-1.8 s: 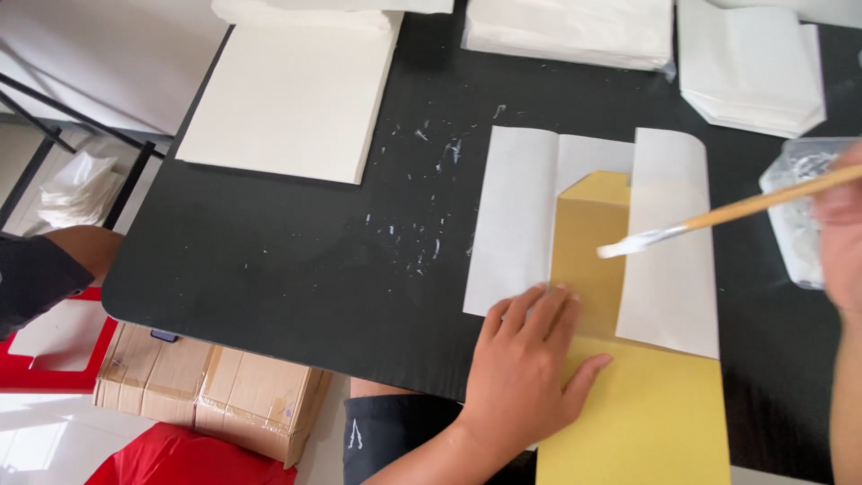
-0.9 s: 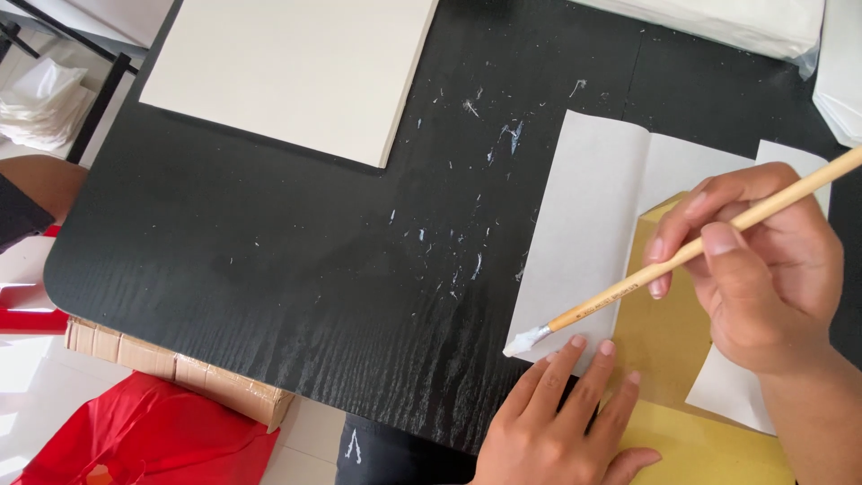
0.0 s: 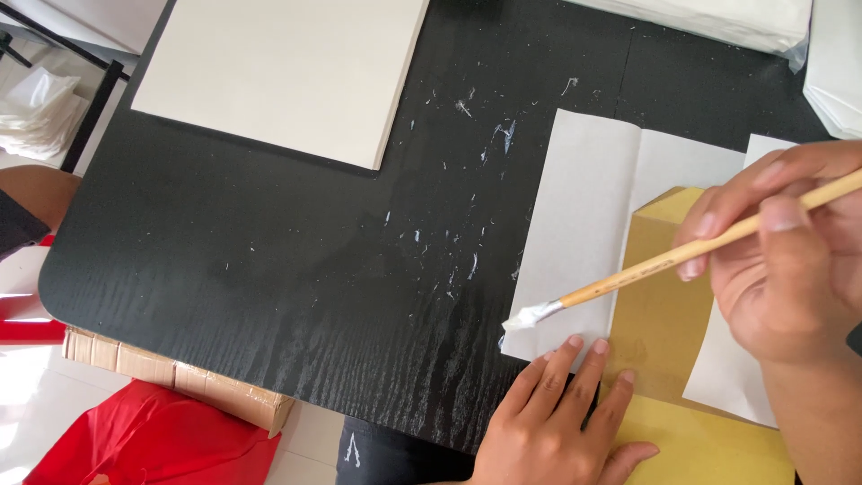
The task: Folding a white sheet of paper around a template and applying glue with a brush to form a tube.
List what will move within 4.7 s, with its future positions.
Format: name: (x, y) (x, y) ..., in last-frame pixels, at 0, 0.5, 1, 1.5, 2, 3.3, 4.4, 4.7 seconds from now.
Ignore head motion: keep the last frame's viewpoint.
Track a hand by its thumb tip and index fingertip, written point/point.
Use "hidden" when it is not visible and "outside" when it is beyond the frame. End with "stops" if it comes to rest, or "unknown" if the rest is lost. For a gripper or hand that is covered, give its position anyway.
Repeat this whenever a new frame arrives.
wooden glue brush: (700, 247) (698, 207) (706, 206) (712, 199) (725, 210) (747, 198) (726, 135) (723, 135)
right hand: (771, 201)/(763, 189) (704, 181)/(708, 172) (710, 180)/(715, 171) (717, 173)/(729, 166) (780, 172)/(789, 167) (855, 152)/(842, 129) (797, 94)/(801, 90) (757, 94)/(762, 85)

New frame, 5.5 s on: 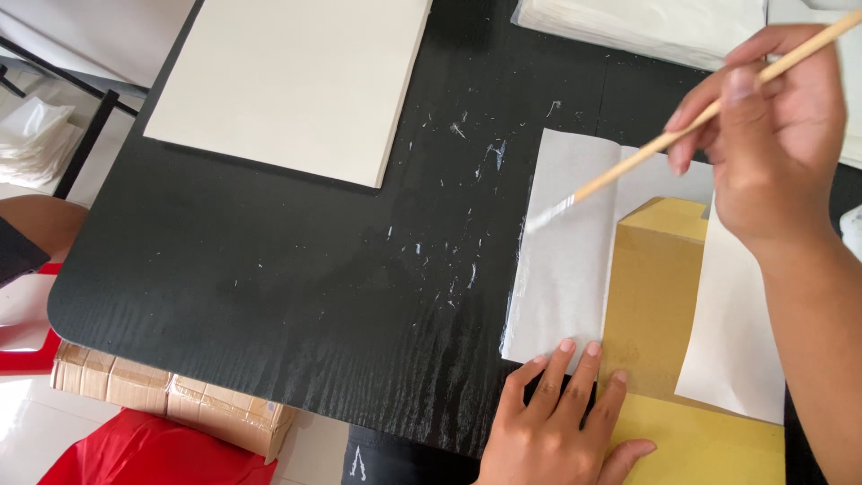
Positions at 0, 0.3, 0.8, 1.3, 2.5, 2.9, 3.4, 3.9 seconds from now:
wooden glue brush: (700, 117) (706, 84) (614, 115) (635, 112) (665, 105) (651, 120) (800, 66) outside
white paper sheet: (655, 267) (657, 267) (657, 266) (655, 267) (658, 267) (657, 269) (664, 268) (684, 283)
yellow cardboard template: (679, 407) (682, 410) (683, 408) (680, 409) (686, 409) (685, 411) (690, 412) (710, 424)
left hand: (656, 440)/(618, 379) (658, 441)/(621, 379) (658, 438)/(619, 380) (657, 439)/(619, 381) (662, 441)/(622, 380) (660, 442)/(621, 381) (662, 442)/(624, 381) (658, 450)/(635, 389)
right hand: (729, 73)/(734, 66) (735, 34)/(744, 45) (620, 58)/(632, 77) (661, 32)/(672, 47) (685, 37)/(701, 57) (654, 77)/(669, 93) outside outside

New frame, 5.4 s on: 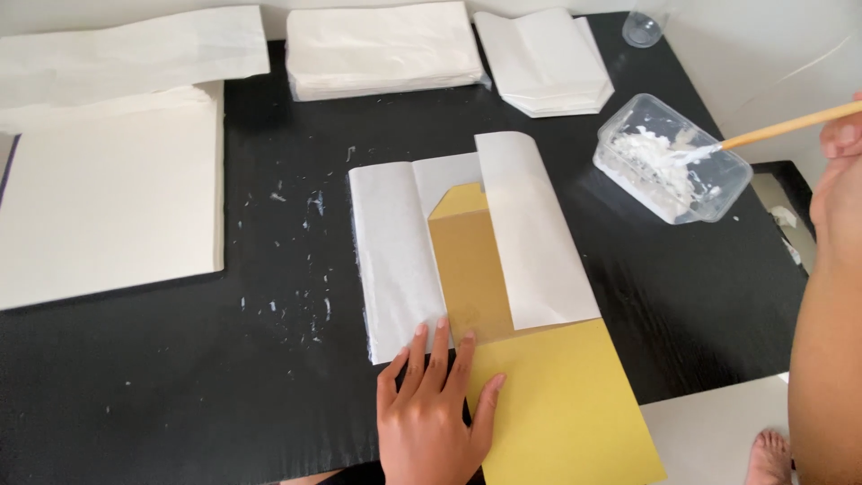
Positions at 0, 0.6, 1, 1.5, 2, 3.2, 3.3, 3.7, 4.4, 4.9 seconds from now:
wooden glue brush: (795, 124) (423, 154) (397, 131) (379, 141) (374, 112) (387, 87) (382, 79) (376, 116) (369, 124) (405, 57)
white paper sheet: (467, 247) (450, 245) (440, 242) stops
yellow cardboard template: (525, 344) (512, 343) (505, 338) stops
left hand: (499, 375)/(471, 338) (489, 372)/(460, 337) (480, 370)/(455, 336) stops
right hand: outside/(856, 114) (407, 177)/(413, 149) (384, 135)/(392, 113) (360, 141)/(377, 124) (357, 90)/(381, 80) (374, 52)/(398, 48) (373, 41)/(401, 44) (358, 94)/(381, 87) (350, 103)/(371, 97) (415, 0)/outside

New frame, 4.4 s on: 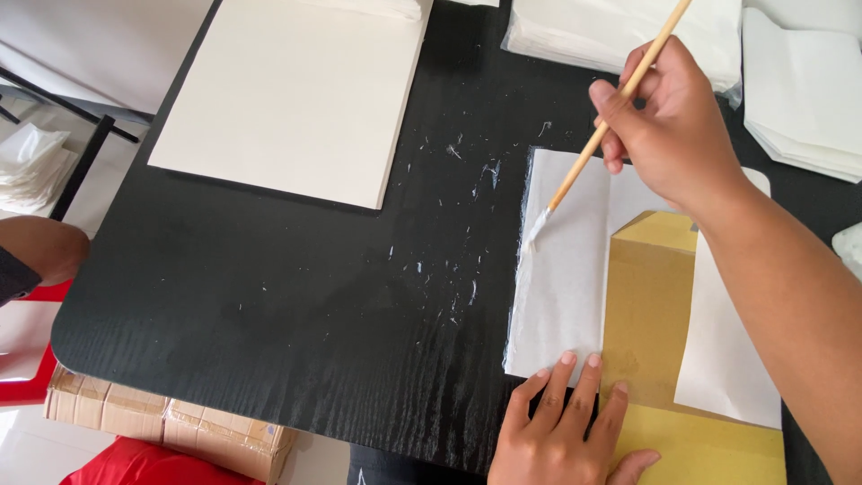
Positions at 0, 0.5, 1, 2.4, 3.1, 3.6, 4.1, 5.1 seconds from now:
wooden glue brush: (616, 112) (692, 42) outside outside stops
white paper sheet: (649, 278) (652, 279) (690, 299) (672, 288) (697, 304) (716, 306) (738, 307) (739, 310)
yellow cardboard template: (679, 418) (678, 418) (695, 427) (701, 425) stops
left hand: (662, 451)/(618, 391) (664, 450)/(621, 392) (671, 460)/(646, 401) outside/(641, 429) outside/(652, 422) outside/(667, 378) (729, 472)/(687, 367) outside/(737, 424)
right hand: (600, 79)/(632, 80) outside outside (688, 342)/(692, 296) (684, 340)/(690, 294) (690, 340)/(689, 296) (711, 321)/(740, 262) (742, 308)/(721, 262)

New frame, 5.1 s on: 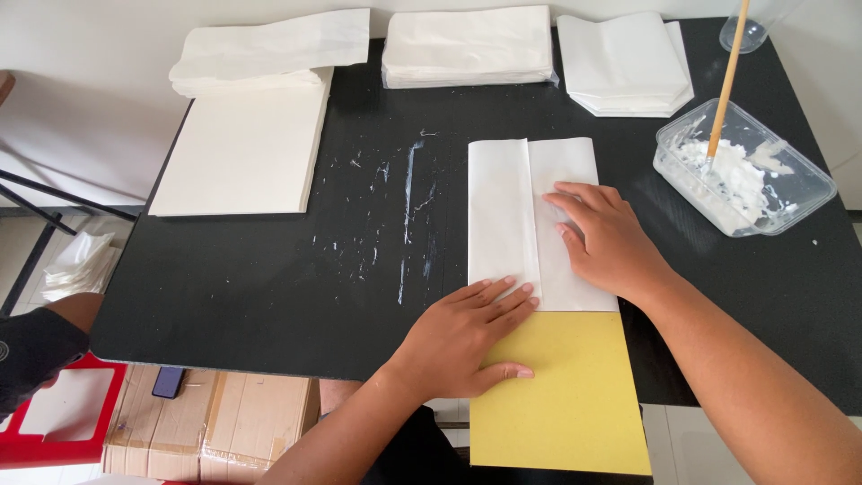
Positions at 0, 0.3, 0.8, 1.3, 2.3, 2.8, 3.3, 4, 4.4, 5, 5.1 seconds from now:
white paper sheet: (537, 222) (537, 220) (537, 217) (537, 214) (537, 217) (538, 216) (542, 213) (543, 213) (533, 206) (472, 165) (470, 168)
yellow cardboard template: (545, 323) (545, 323) (545, 323) (545, 323) (545, 323) (545, 323) (545, 323) (552, 315) (551, 316) (528, 259) (529, 264)
left hand: (532, 374)/(536, 298) (533, 375)/(537, 308) (516, 315)/(530, 290) (532, 257)/(540, 224) (548, 196)/(551, 167) (540, 270)/(539, 211) (540, 349)/(543, 278) (501, 226)/(451, 202) (491, 194)/(487, 188) (408, 126)/(408, 134) (394, 113)/(397, 129)
right hand: (566, 228)/(545, 198) (560, 226)/(548, 198) (542, 267)/(558, 240) (538, 279)/(568, 253) (539, 277)/(571, 254) (545, 269)/(568, 255) (565, 238)/(564, 246) (583, 210)/(608, 187) (586, 209)/(605, 171) (558, 251)/(560, 211) (560, 255)/(561, 213)

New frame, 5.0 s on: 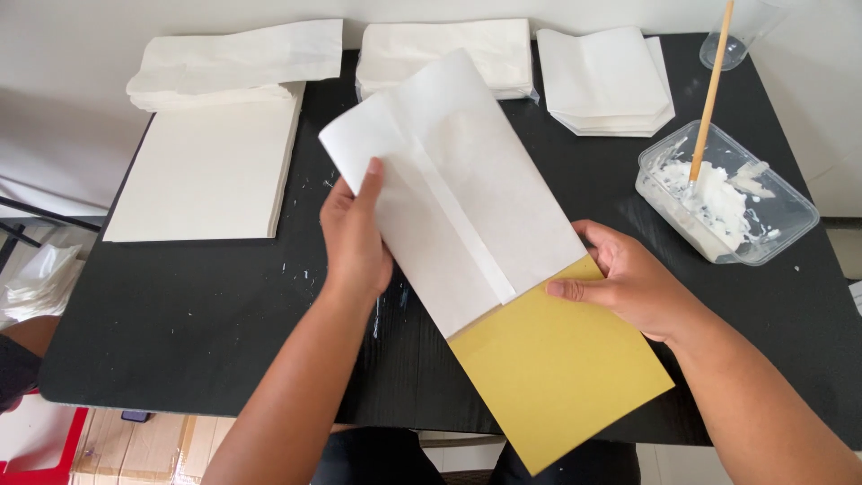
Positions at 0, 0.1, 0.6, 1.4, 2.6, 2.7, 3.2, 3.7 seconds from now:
white paper sheet: (451, 197) (450, 200) (435, 182) (492, 141) (506, 183) (519, 206) (540, 257) (542, 257)
yellow cardboard template: (512, 294) (513, 295) (513, 297) (523, 256) (527, 283) (530, 304) (553, 362) (555, 364)
left hand: (381, 157)/(383, 163) (366, 144)/(371, 158) (363, 130)/(360, 146) (500, 206)/(468, 203) (529, 273)/(490, 250) (524, 291)/(477, 253) (532, 348)/(471, 256) (544, 407)/(522, 320)
right hand: (543, 288)/(544, 243) (544, 292)/(545, 244) (543, 294)/(550, 234) (560, 254)/(595, 195) (570, 258)/(590, 207) (567, 277)/(589, 221) (576, 322)/(613, 268) (583, 267)/(595, 224)

